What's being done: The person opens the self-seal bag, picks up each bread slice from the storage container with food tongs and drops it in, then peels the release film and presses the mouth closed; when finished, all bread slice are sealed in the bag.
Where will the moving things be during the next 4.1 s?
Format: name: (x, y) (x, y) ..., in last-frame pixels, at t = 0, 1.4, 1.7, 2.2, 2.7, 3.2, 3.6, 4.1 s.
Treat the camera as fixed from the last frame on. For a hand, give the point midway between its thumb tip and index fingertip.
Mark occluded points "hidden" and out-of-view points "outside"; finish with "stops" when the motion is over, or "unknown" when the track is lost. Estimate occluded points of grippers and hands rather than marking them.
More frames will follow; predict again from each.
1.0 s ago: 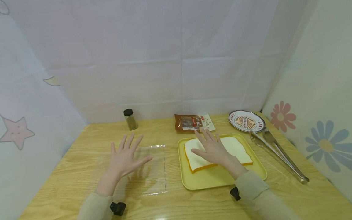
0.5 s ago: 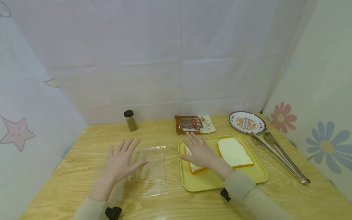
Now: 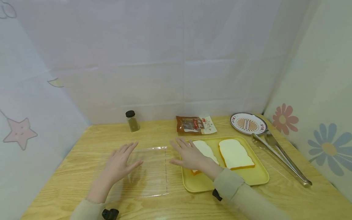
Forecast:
left hand: (136, 152) (140, 170) (140, 170) (139, 173) (139, 169) stops
right hand: (165, 151) (157, 169) (157, 169) (156, 169) (156, 169) (154, 168) stops

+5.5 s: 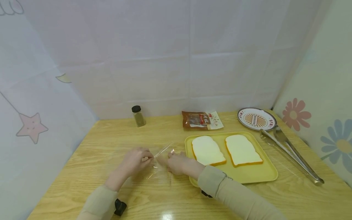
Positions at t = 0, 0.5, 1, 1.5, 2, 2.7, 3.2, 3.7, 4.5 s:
left hand: (148, 160) (144, 151) (141, 157) (136, 152) (139, 158) (140, 161) (142, 162) (142, 160) (140, 160)
right hand: (158, 164) (159, 165) (160, 166) (160, 165) (163, 162) (155, 166) (157, 167) (158, 168) (167, 158)

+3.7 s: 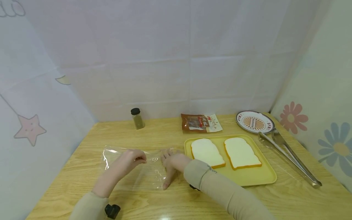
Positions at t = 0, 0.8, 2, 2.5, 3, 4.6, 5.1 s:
clear self-seal plastic bag: (137, 167) (139, 169) (141, 170) (144, 172) (145, 171) (144, 168) (144, 167)
left hand: (142, 163) (139, 163) (139, 156) (139, 161) (138, 160) (136, 156) (136, 156)
right hand: (157, 170) (167, 160) (157, 172) (172, 159) (210, 145) unknown

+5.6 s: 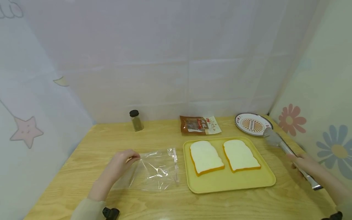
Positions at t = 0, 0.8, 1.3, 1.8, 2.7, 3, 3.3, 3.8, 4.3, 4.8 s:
metal food tongs: (291, 154) (290, 180) (288, 191) (280, 192) (269, 187) (263, 183) (260, 178) (254, 172) (253, 170) (256, 169)
right hand: (284, 159) (288, 187) (291, 201) (280, 202) (267, 196) (260, 190) (253, 182) (247, 173) (246, 172) (250, 172)

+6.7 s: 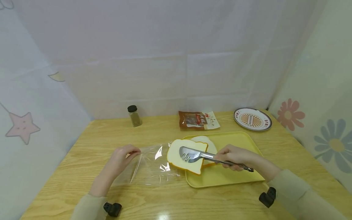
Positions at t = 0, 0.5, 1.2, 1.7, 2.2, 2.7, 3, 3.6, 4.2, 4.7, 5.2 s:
metal food tongs: (213, 158) (207, 157) (198, 157) (190, 159) (187, 157) (185, 158) (180, 157) (175, 155) stops
white bread slice with orange crust: (188, 156) (182, 157) (173, 160) (165, 161) (162, 159) (159, 160) (156, 159) (151, 156) (151, 156) (151, 158) (150, 159)
left hand: (135, 154) (135, 154) (137, 154) (138, 154) (139, 153) (140, 152) (139, 151) (137, 149) (138, 149) (142, 151) (139, 151)
right hand: (211, 162) (205, 161) (197, 160) (189, 162) (185, 161) (183, 161) (179, 161) (173, 158) stops

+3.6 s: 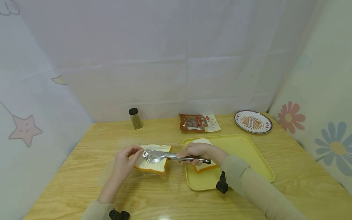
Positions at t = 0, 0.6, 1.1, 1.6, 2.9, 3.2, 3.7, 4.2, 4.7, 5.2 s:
metal food tongs: (176, 157) (175, 156) (176, 157) (175, 158) (168, 158) (173, 157) (188, 154) (209, 159) (233, 168) (248, 182)
white bread slice with orange crust: (152, 158) (152, 158) (152, 160) (151, 162) (144, 165) (142, 166) stops
right hand: (174, 160) (173, 159) (173, 159) (173, 160) (168, 161) (172, 159) (186, 157) (206, 163) (229, 172) (248, 190)

